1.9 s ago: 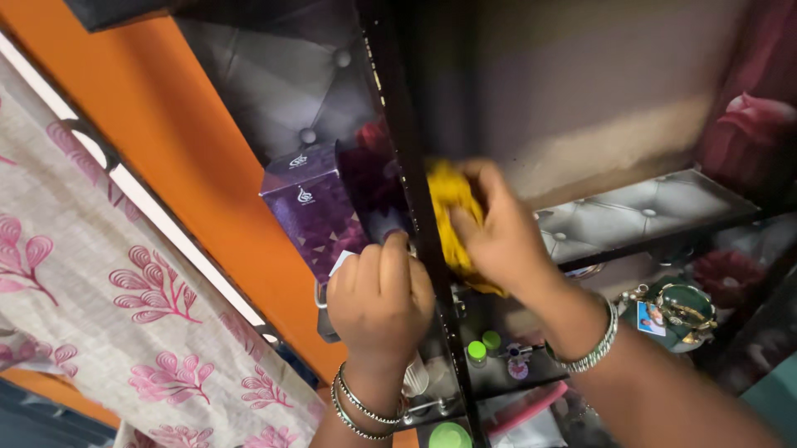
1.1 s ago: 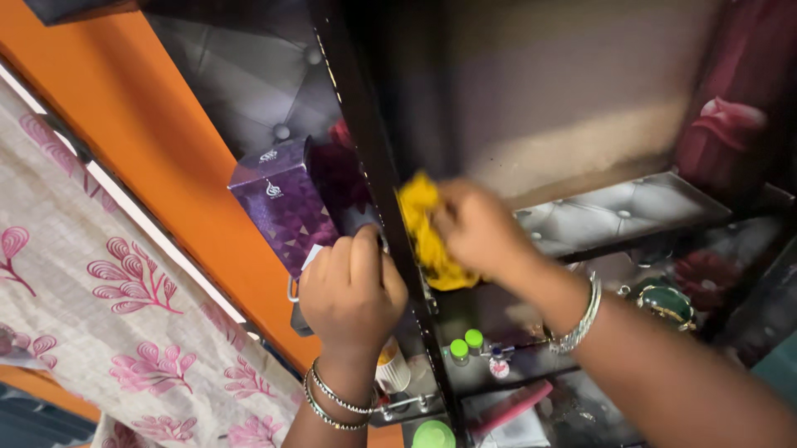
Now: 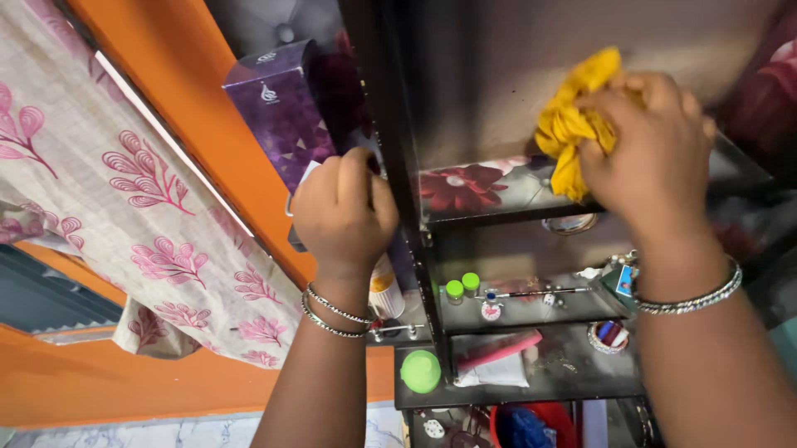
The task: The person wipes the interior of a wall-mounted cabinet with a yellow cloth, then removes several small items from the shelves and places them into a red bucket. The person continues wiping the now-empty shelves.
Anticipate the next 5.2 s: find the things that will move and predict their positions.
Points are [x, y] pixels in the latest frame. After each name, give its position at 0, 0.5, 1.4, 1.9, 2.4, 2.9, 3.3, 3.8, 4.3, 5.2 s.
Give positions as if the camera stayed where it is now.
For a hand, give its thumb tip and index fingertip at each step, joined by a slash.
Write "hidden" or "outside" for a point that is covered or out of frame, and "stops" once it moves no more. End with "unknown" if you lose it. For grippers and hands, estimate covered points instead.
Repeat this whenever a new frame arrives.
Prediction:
yellow cloth: [577, 121] [531, 139] [440, 173] [444, 194] [653, 176] [447, 195] [449, 198] [440, 199] [447, 201] [531, 190]
left hand: [364, 169]/[366, 155] [363, 159]/[360, 139] [362, 162]/[362, 144] [364, 163]/[366, 147] [363, 169]/[363, 151] [363, 171]/[361, 150] [365, 168]/[365, 147] [365, 167]/[365, 147] [368, 172]/[369, 149] [375, 171]/[376, 157]
right hand: [595, 152]/[592, 117] [510, 177]/[516, 145] [431, 163]/[439, 128] [432, 224]/[429, 193] [626, 211]/[647, 172] [443, 230]/[444, 193] [442, 231]/[437, 192] [445, 212]/[434, 184] [450, 215]/[438, 189] [525, 197]/[537, 185]

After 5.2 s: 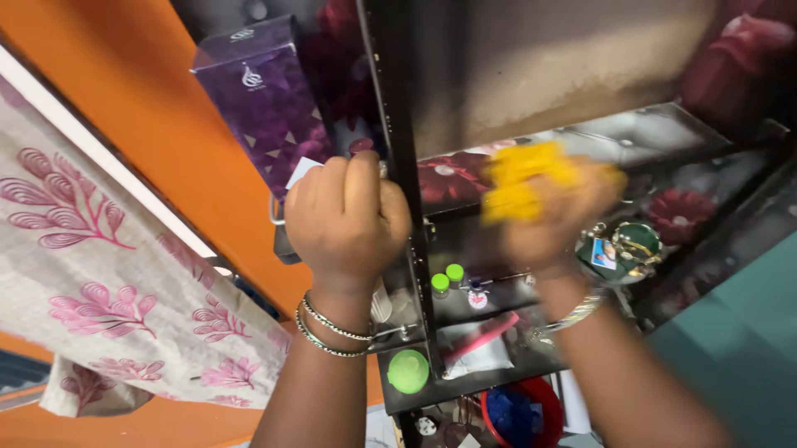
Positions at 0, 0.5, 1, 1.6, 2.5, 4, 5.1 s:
yellow cloth: [529, 178] [600, 169] [507, 163] [645, 115] [671, 42] [463, 111] [437, 102]
left hand: [370, 175]/[371, 159] [366, 176]/[369, 159] [370, 173]/[368, 152] [367, 177]/[367, 155] [366, 177]/[363, 158] [358, 179]/[356, 167] [366, 177]/[362, 163]
right hand: [522, 186]/[537, 172] [587, 181]/[613, 176] [492, 194]/[486, 153] [665, 117]/[661, 99] outside [489, 151]/[466, 136] [422, 153]/[407, 108]

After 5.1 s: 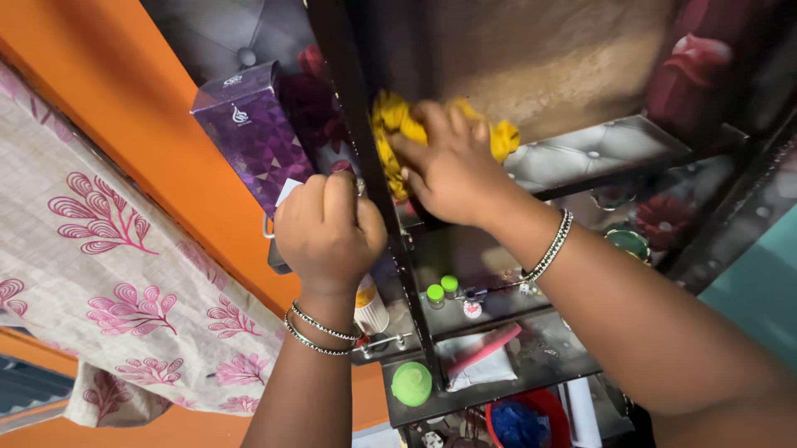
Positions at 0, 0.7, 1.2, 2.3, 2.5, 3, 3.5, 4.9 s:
yellow cloth: [417, 137] [567, 102] hidden outside [734, 39] [654, 140] [491, 182] [658, 144]
left hand: [353, 195]/[349, 184] [351, 193]/[346, 182] [348, 194]/[350, 182] [351, 195]/[355, 187] [351, 195]/[354, 185] [354, 193]/[355, 184] [360, 196]/[358, 188] [365, 206]/[358, 212]
right hand: [407, 179]/[393, 143] [564, 102]/[557, 81] unknown

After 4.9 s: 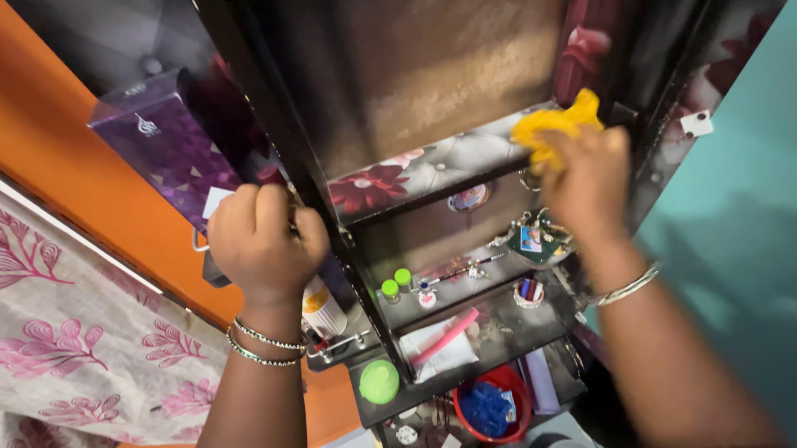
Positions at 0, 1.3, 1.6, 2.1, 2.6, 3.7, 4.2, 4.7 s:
yellow cloth: [558, 127] [616, 330] [628, 387] outside outside outside outside [604, 396]
rolled white paper: [540, 381] [540, 381] [540, 381] [540, 381] [540, 381] [576, 421] [551, 364] [563, 242]
left hand: [291, 208]/[283, 214] [282, 224]/[286, 221] [296, 253]/[297, 250] [468, 423]/[470, 418] outside [487, 447]/[490, 422] [536, 399]/[508, 356] [591, 306]/[570, 262]
right hand: [544, 167]/[532, 138] [631, 332]/[625, 299] [645, 381]/[628, 352] [621, 422]/[610, 426] outside outside/[614, 433] outside/[634, 399] [613, 404]/[595, 366]

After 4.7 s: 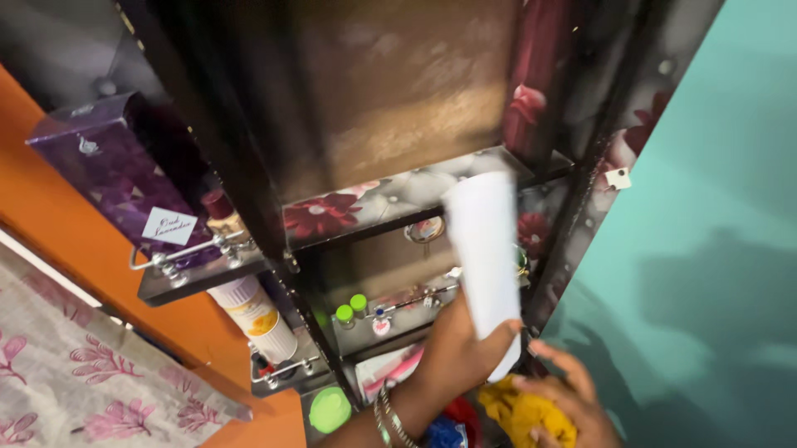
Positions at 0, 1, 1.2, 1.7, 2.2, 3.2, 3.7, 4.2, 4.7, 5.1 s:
yellow cloth: [528, 414] [552, 252] [545, 273] [539, 285] [530, 294] [534, 331] [464, 385] outside outside outside
rolled white paper: [487, 264] [604, 33] [607, 27] [602, 31] [606, 73] stops
small red bucket: [455, 426] [455, 426] [455, 426] [455, 426] [455, 426] [455, 426] [455, 426] [455, 426] [429, 435] outside
blue plastic bag: [445, 434] [445, 434] [445, 434] [445, 434] [445, 434] [445, 434] [445, 434] [445, 434] [445, 434] outside
left hand: [513, 327]/[498, 283] [593, 112]/[554, 134] [598, 102]/[568, 123] [589, 115]/[598, 61] [604, 3]/outside outside [448, 410]/[436, 343] outside outside outside/[401, 447]
right hand: [536, 423]/[522, 384] [522, 222]/[558, 161] [510, 226]/[542, 164] [507, 232]/[523, 191] [523, 272]/[547, 201] [526, 311]/[546, 235] [470, 363]/[467, 335] outside outside/[478, 432] outside

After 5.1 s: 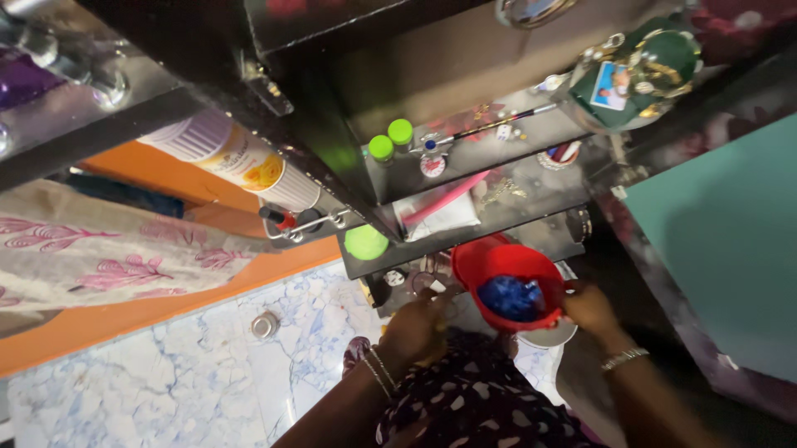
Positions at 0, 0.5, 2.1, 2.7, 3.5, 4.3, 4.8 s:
yellow cloth: [396, 339] [487, 342] hidden hidden hidden hidden hidden
small red bucket: [516, 287] [606, 350] outside [534, 369] [540, 393] [563, 443] [570, 415]
blue plastic bag: [511, 297] [586, 381] hidden hidden hidden hidden hidden
left hand: [441, 332]/[456, 286] [504, 350]/[510, 304] [448, 361]/[435, 366] [415, 316]/[426, 265] [418, 338]/[443, 287] [439, 361]/[433, 352] [441, 352]/[437, 342]
right hand: [555, 296]/[556, 288] [665, 288]/[689, 232] unknown

